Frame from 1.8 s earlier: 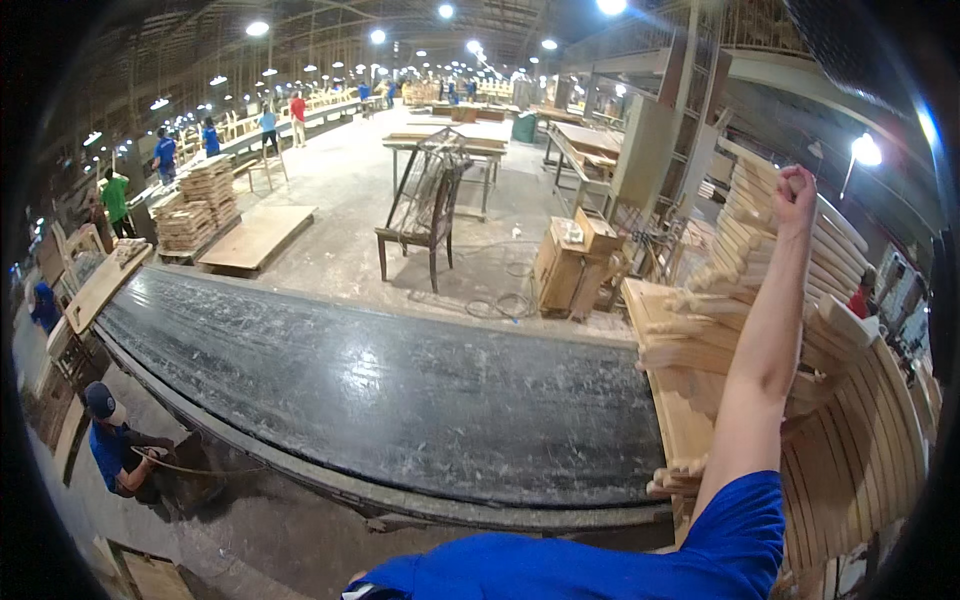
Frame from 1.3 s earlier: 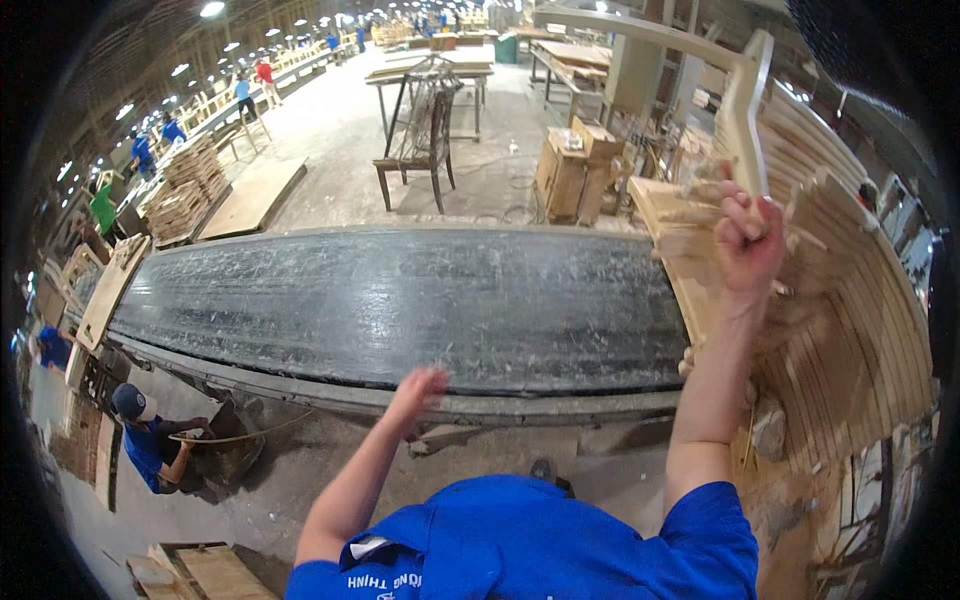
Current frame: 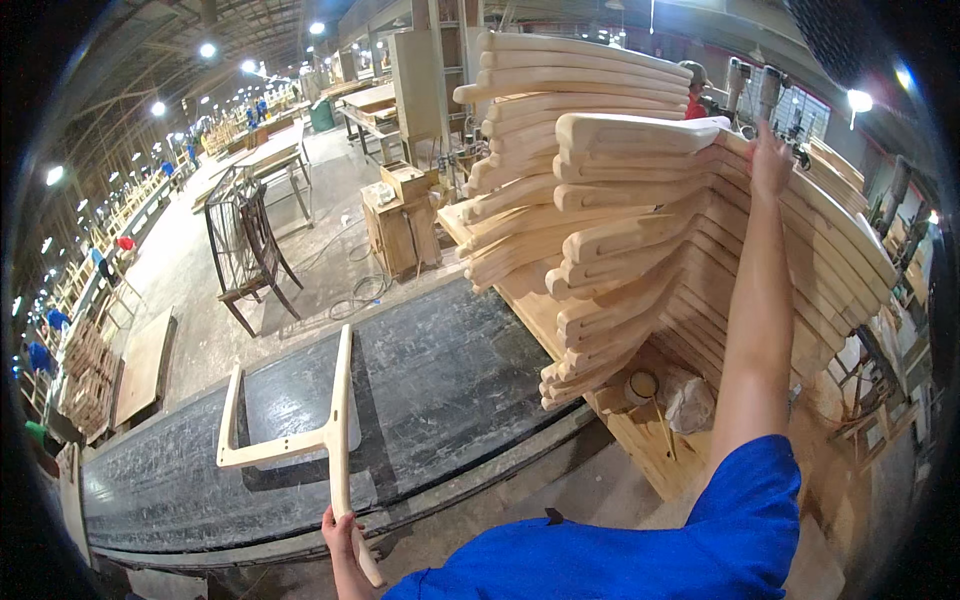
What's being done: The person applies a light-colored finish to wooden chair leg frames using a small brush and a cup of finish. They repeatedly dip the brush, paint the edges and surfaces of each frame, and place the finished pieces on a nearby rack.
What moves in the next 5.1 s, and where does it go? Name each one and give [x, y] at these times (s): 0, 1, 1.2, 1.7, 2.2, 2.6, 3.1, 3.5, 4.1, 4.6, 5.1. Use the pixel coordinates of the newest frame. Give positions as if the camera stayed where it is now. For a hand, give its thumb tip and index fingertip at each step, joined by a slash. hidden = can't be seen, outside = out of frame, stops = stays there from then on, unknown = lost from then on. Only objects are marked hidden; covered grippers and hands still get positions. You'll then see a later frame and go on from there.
h-shaped wooden chair frame: [293, 444] [247, 447] [213, 451] [235, 474] [266, 497] [278, 488] [302, 474] [293, 478] [308, 467] stops
h-shaped wooden chair frame: [787, 177] [361, 241] [256, 280] [331, 441] [381, 452] [387, 446] [425, 436] [420, 435] [450, 421] stops
cup of finish with wooden base: [642, 387] [642, 387] [642, 387] [642, 387] [642, 387] [642, 387] [642, 387] [642, 387] [642, 387] [663, 359] [609, 407]
thin wooden brush stick: [665, 427] [665, 427] [665, 427] [665, 427] [665, 427] [665, 427] [665, 427] [665, 427] [665, 427] [693, 376] [604, 457]
left hand: [352, 511]/[340, 499] [291, 509]/[294, 504] [210, 521]/[226, 514] [286, 534]/[275, 521] [340, 550]/[316, 539] [354, 546]/[329, 531] [383, 542]/[356, 529] [375, 544]/[348, 530] [452, 489]/[447, 482] [631, 376]/[628, 384] [569, 418]/[565, 418]

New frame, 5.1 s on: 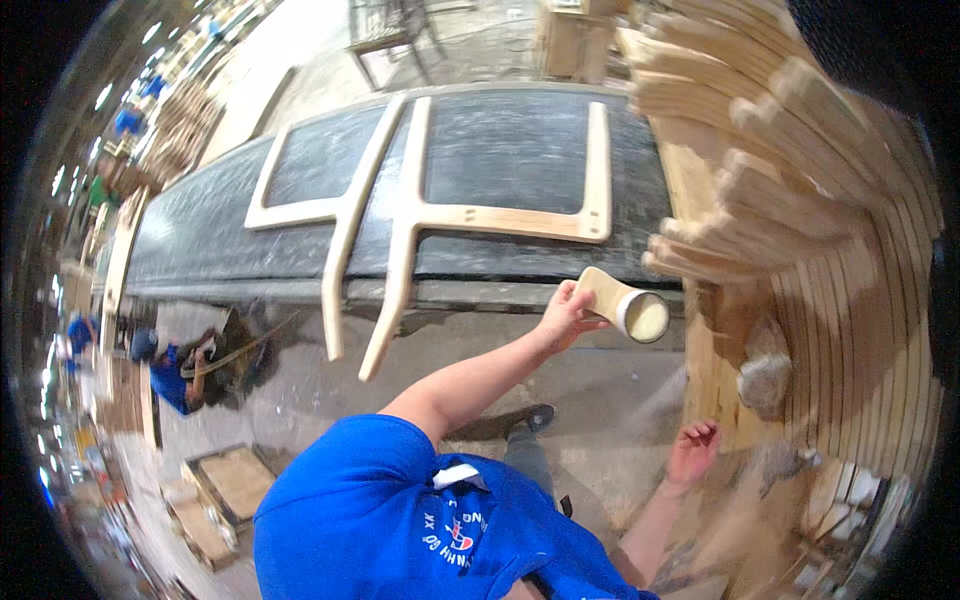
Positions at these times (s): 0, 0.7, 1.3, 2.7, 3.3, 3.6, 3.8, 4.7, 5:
cup of finish with wooden base: [639, 313] [252, 323] [233, 279] [235, 222] [227, 261] [228, 269] [229, 268] [237, 257] [245, 237]
thin wooden brush stick: [590, 351] [282, 305] [179, 242] [227, 211] [217, 196] [223, 201] [222, 197] [225, 197] [215, 191]
left hand: [589, 292]/[587, 288] [235, 328]/[249, 317] [225, 280]/[240, 272] [228, 225]/[239, 220] [223, 264]/[233, 257] [224, 273]/[234, 266] [224, 272]/[234, 265] [231, 261]/[241, 254] [238, 243]/[248, 236]
right hand: [722, 428]/[716, 422] [323, 285]/[315, 287] [204, 244]/[209, 242] [252, 203]/[251, 211] [235, 198]/[240, 197] [240, 205]/[245, 202] [239, 200]/[244, 198] [244, 200]/[244, 199] [233, 195]/[239, 193]

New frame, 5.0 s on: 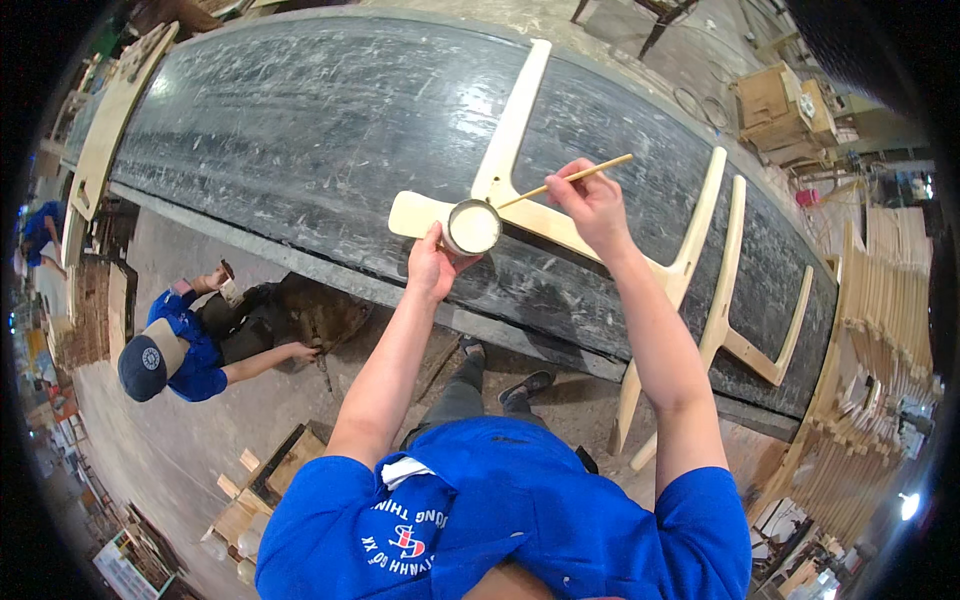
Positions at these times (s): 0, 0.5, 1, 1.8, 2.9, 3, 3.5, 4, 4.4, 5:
cup of finish with wooden base: [471, 226] [564, 252] [596, 254] [526, 282] [648, 309] [653, 315] [678, 291] [614, 304] [607, 312] [636, 324]
thin wooden brush stick: [566, 180] [656, 265] [686, 269] [664, 245] [728, 319] [735, 327] [734, 306] [725, 268] [708, 264] [727, 280]
left hand: [437, 222]/[458, 216] [536, 245]/[555, 238] [570, 246]/[588, 241] [501, 279]/[520, 267] [626, 308]/[641, 298] [631, 314]/[647, 302] [654, 288]/[667, 281] [593, 306]/[607, 293] [586, 314]/[601, 301] [617, 331]/[631, 314]
right hand: [551, 182]/[559, 184] [666, 260]/[663, 261] [697, 265]/[689, 271] [651, 246]/[661, 249] [732, 313]/[725, 316] [743, 325]/[739, 324] [742, 301]/[735, 308] [719, 267]/[721, 271] [703, 262]/[708, 263] [723, 283]/[723, 281]

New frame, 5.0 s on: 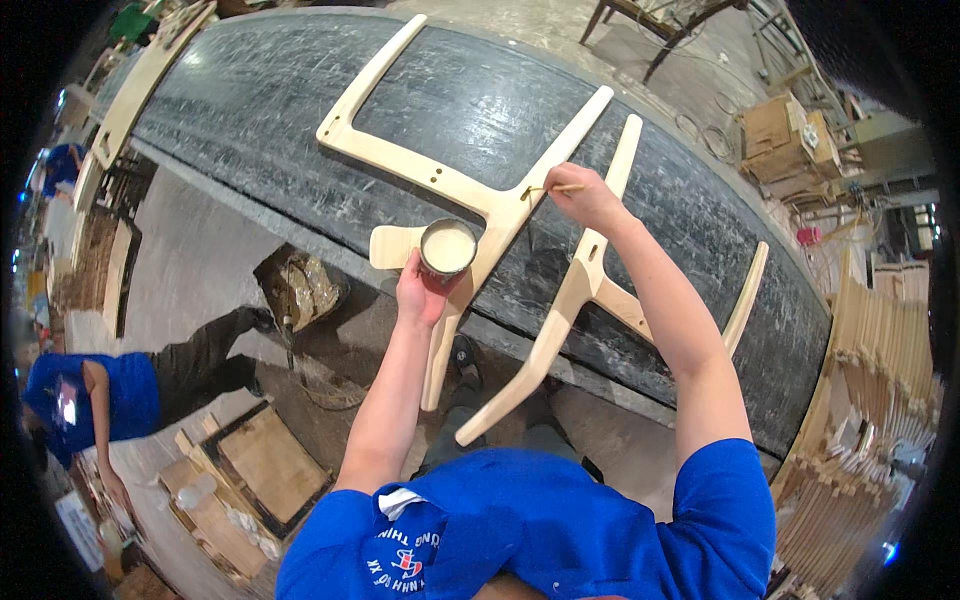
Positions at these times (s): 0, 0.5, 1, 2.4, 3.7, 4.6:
cup of finish with wooden base: [446, 247] [552, 264] [574, 253] [517, 301] [623, 296] [576, 343]
thin wooden brush stick: [555, 187] [635, 245] [644, 261] [613, 237] [680, 305] [678, 307]
left hand: [416, 249]/[440, 236] [520, 267]/[542, 253] [541, 252]/[563, 242] [492, 305]/[512, 288] [596, 299]/[612, 287] [550, 352]/[565, 335]
right hand: [549, 191]/[549, 188] [629, 237]/[626, 245] [649, 251]/[646, 260] [603, 243]/[612, 244] [689, 296]/[683, 304] [668, 309]/[675, 308]

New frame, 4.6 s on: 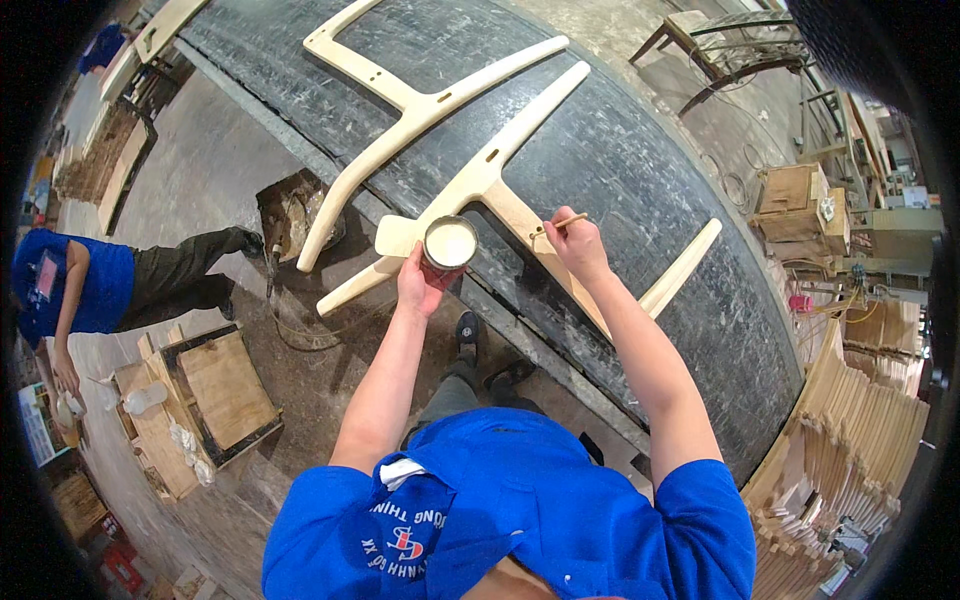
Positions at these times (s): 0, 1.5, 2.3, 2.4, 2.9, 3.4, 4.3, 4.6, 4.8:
cup of finish with wooden base: [449, 243] [580, 273] [579, 302] [558, 306] [518, 316] [518, 319] [517, 326] [507, 355] [510, 382]
thin wooden brush stick: [561, 223] [656, 295] [687, 335] [681, 337] [654, 332] [674, 323] [662, 324] [655, 317] [665, 310]
left hand: [417, 241]/[439, 232] [554, 263]/[574, 260] [557, 290]/[574, 288] [535, 294]/[553, 289] [493, 312]/[513, 301] unknown
right hand: [548, 222]/[558, 224] [661, 291]/[657, 294] [688, 328]/[682, 334] [675, 331]/[673, 337] [643, 331]/[651, 336] [665, 320]/[671, 326] [660, 327]/[659, 324] [651, 321]/[655, 319] [661, 316]/[666, 314]

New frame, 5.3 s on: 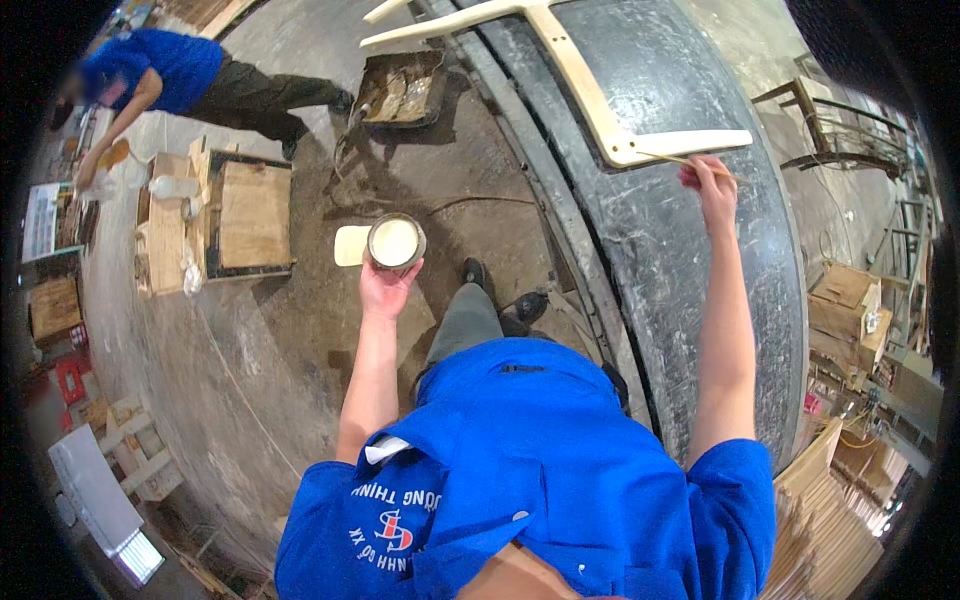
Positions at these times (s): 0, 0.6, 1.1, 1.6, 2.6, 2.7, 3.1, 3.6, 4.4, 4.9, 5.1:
cup of finish with wooden base: [393, 242] [357, 307] [373, 399] [592, 487] [617, 434] [618, 433] [667, 439] [650, 441] [624, 468] [667, 477] [681, 469]
thin wooden brush stick: [687, 162] [694, 431] [678, 544] outside hidden hidden hidden outside [674, 595] [725, 566] [726, 548]
h-shaped wooden chair frame: hidden hidden hidden hidden hidden hidden hidden hidden [763, 511] [736, 498] [736, 498]
left hand: [367, 247]/[386, 232] [330, 302]/[353, 288] [354, 388]/[376, 378] [597, 481]/[607, 483] [622, 423]/[634, 422] [627, 419]/[641, 419] [670, 432]/[679, 433] [657, 432]/[666, 434] [632, 459]/[641, 460] [677, 468]/[684, 466] [682, 462]/[690, 461]
right hand: [697, 160]/[688, 157] [704, 421]/[707, 410] [660, 538]/[660, 528] outside unknown

